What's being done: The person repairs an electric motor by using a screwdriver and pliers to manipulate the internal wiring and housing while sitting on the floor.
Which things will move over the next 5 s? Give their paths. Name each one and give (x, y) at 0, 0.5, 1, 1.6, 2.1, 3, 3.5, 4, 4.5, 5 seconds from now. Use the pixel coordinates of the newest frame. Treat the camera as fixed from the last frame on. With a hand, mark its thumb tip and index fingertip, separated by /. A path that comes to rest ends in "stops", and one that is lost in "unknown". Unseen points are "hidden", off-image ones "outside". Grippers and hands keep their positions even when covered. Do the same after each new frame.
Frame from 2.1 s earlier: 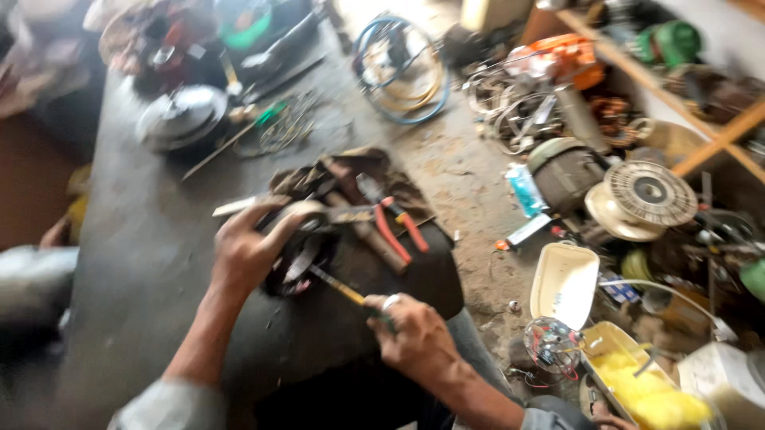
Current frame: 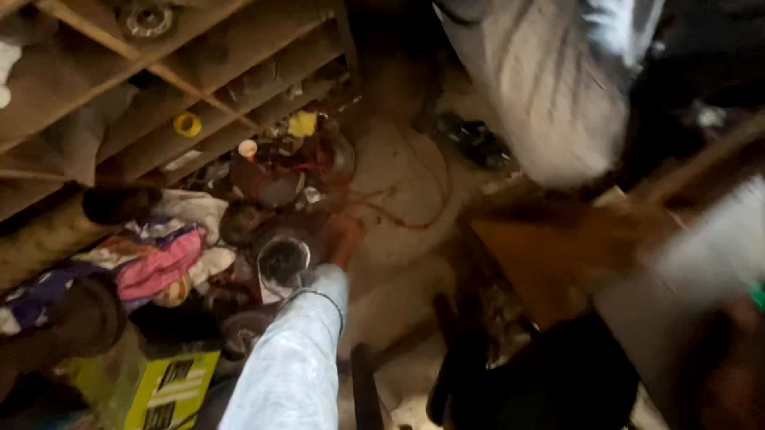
red wire: (412, 222) (392, 208) (368, 173) (498, 337) (631, 423) hidden hidden outside stops
left hand: (344, 236)/(343, 233) (335, 155)/(335, 157) (384, 193)/(385, 188) (597, 403)/(617, 395) outside outside outside outside outside outside

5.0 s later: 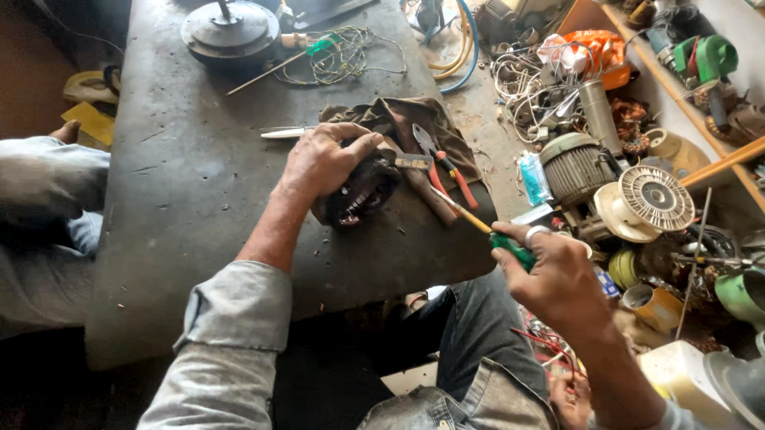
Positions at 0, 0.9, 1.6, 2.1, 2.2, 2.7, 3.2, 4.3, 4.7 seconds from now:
green-handled screwdriver with yellow shaft: (480, 226) (535, 282) (504, 256) (418, 293) (419, 292) (452, 275) (488, 285) (504, 285) (504, 289)
ring-shaped motor stator with black windings: (356, 186) (308, 160) stops
red wire: (540, 343) (531, 343) (447, 271) (449, 346) (454, 350) (473, 330) (423, 326) (434, 330) (434, 324)
left hand: (374, 141)/(370, 133) (416, 324)/(413, 311) (436, 308)/(461, 290) (380, 314)/(394, 317) (378, 309)/(390, 310) (391, 280)/(386, 272) (381, 273)/(374, 261) (381, 277)/(373, 269) (382, 268)/(377, 263)
right hand: (495, 252)/(498, 223) (546, 307)/(558, 298) (449, 285)/(466, 273) (386, 332)/(404, 325) (388, 325)/(407, 320) (410, 303)/(433, 297) (441, 304)/(462, 304) (455, 302)/(478, 303) (453, 304)/(477, 303)

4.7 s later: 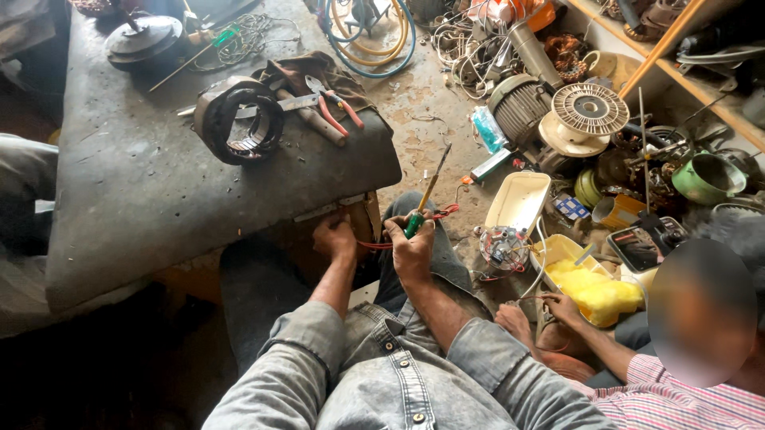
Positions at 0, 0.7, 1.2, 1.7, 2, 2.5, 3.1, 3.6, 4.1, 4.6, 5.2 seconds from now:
green-handled screwdriver with yellow shaft: (426, 198) (424, 196) (426, 192) (427, 185) (427, 188) (422, 193) (317, 168) (232, 119) (267, 129) (291, 149) (279, 154)
ring-shaped motor stator with black windings: (239, 121) (239, 121) (239, 121) (239, 121) (239, 121) (239, 121) (239, 121) (246, 133) (240, 141) (235, 139) (229, 139)
red wire: (385, 245) (383, 245) (386, 248) (384, 251) (383, 257) (387, 254) (364, 236) stops
left hand: (346, 217)/(342, 215) (344, 212)/(339, 204) (345, 210)/(341, 204) (346, 219)/(342, 218) (347, 214)/(337, 217) (346, 228)/(335, 227) (268, 192)/(251, 186) (238, 80)/(236, 84) (228, 97)/(230, 96) (206, 109)/(215, 105) (194, 104)/(208, 104)
right hand: (388, 219)/(407, 215) (387, 221)/(404, 218) (390, 221)/(406, 219) (389, 219)/(408, 215) (388, 221)/(406, 217) (393, 227)/(408, 222) (355, 207)/(358, 190) (280, 153)/(278, 138) (305, 174)/(302, 152) (324, 188)/(319, 168) (319, 187)/(316, 169)

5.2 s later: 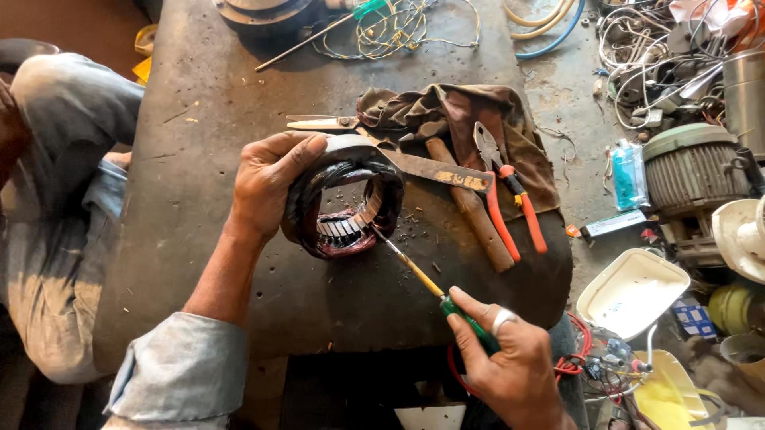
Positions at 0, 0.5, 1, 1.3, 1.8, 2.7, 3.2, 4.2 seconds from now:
green-handled screwdriver with yellow shaft: (435, 290) (426, 287) (438, 286) (437, 264) (497, 300) (432, 123) (445, 124) (445, 124)
ring-shaped motor stator with black windings: (343, 198) (332, 201) (375, 207) (392, 206) (392, 205) (382, 231) (410, 221) (410, 221)
flat metal blade: (440, 172) (440, 172) (440, 172) (440, 172) (440, 172) (440, 172) (465, 182) (435, 300)
left hand: (315, 142)/(330, 140) (316, 143)/(329, 137) (407, 152)/(403, 147) (422, 156)/(415, 147) (417, 150)/(410, 144) (388, 169)/(382, 160) (401, 133)/(394, 116) (423, 307)/(451, 280)
right hand: (453, 320)/(456, 290) (456, 313)/(451, 291) (456, 303)/(458, 268) (441, 274)/(437, 249) (501, 309)/(495, 279) (439, 136)/(437, 112) (473, 186)/(476, 169) (483, 223)/(500, 199)

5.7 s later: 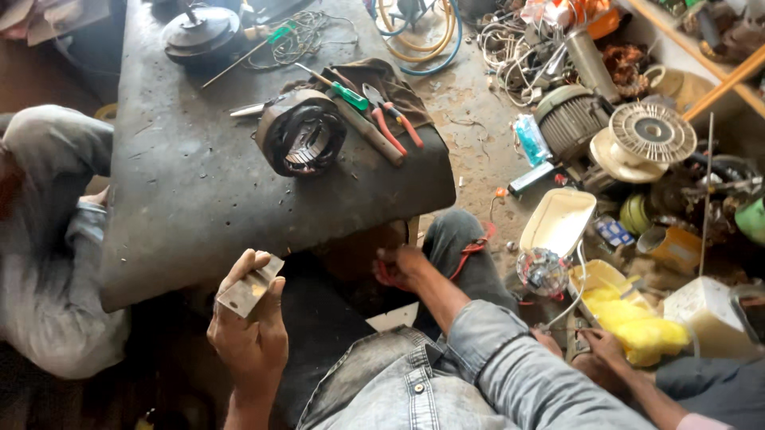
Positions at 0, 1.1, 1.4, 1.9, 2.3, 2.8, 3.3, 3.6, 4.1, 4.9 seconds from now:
red wire: (460, 260) (443, 252) (436, 253) (433, 267) (441, 260) (422, 288) stops
flat metal blade: (251, 285) (239, 313) (255, 301) (262, 288) (303, 263) (303, 138) (282, 128) (281, 133) (277, 160) (223, 143)
red-handled pliers: (387, 116) (387, 116) (387, 116) (387, 116) (387, 116) (387, 116) (382, 113) (398, 121) (481, 165) (449, 229)
left hand: (277, 282)/(254, 264) (262, 299)/(235, 285) (273, 296)/(246, 276) (282, 288)/(253, 267) (314, 273)/(303, 248) (367, 218)/(380, 184) (347, 207)/(356, 170) (349, 209)/(353, 175) (384, 199)/(365, 210) (359, 169)/(346, 189)
right hand: (381, 246)/(380, 248) (364, 224)/(367, 220) (361, 221)/(363, 215) (366, 225)/(371, 218) (361, 223)/(373, 211) (419, 132)/(430, 125) (400, 155)/(414, 125) (424, 157)/(431, 141) (489, 232)/(501, 191) (444, 285)/(466, 236)

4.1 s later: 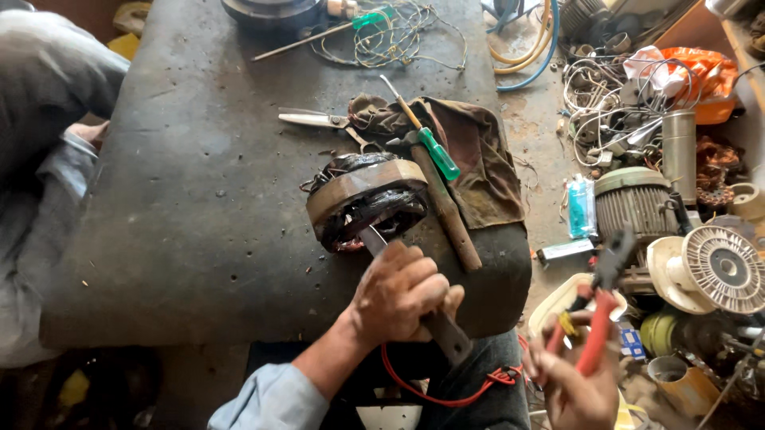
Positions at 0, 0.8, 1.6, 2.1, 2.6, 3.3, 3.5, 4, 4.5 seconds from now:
flat metal blade: (416, 296) (417, 278) (403, 277) (405, 274) (405, 262) (388, 264) (395, 266) (412, 338) (410, 293)
red-handled pliers: (594, 305) (528, 363) (479, 342) (499, 413) (443, 335) (469, 393) (465, 324) (499, 194) (497, 212)
left hand: (456, 293)/(431, 299) (443, 248)/(418, 268) (435, 259)/(413, 278) (437, 250)/(418, 267) (439, 257)/(418, 275) (426, 248)/(402, 265) (435, 268)/(420, 273) (458, 322)/(428, 351) (457, 313)/(432, 316)
right hand: (549, 359)/(576, 315) (476, 399)/(523, 356) (445, 365)/(466, 342) (440, 355)/(453, 343) (438, 352)/(444, 345) (428, 338)/(446, 337) (449, 322)/(474, 311) (496, 238)/(508, 218) (479, 351)/(489, 343)

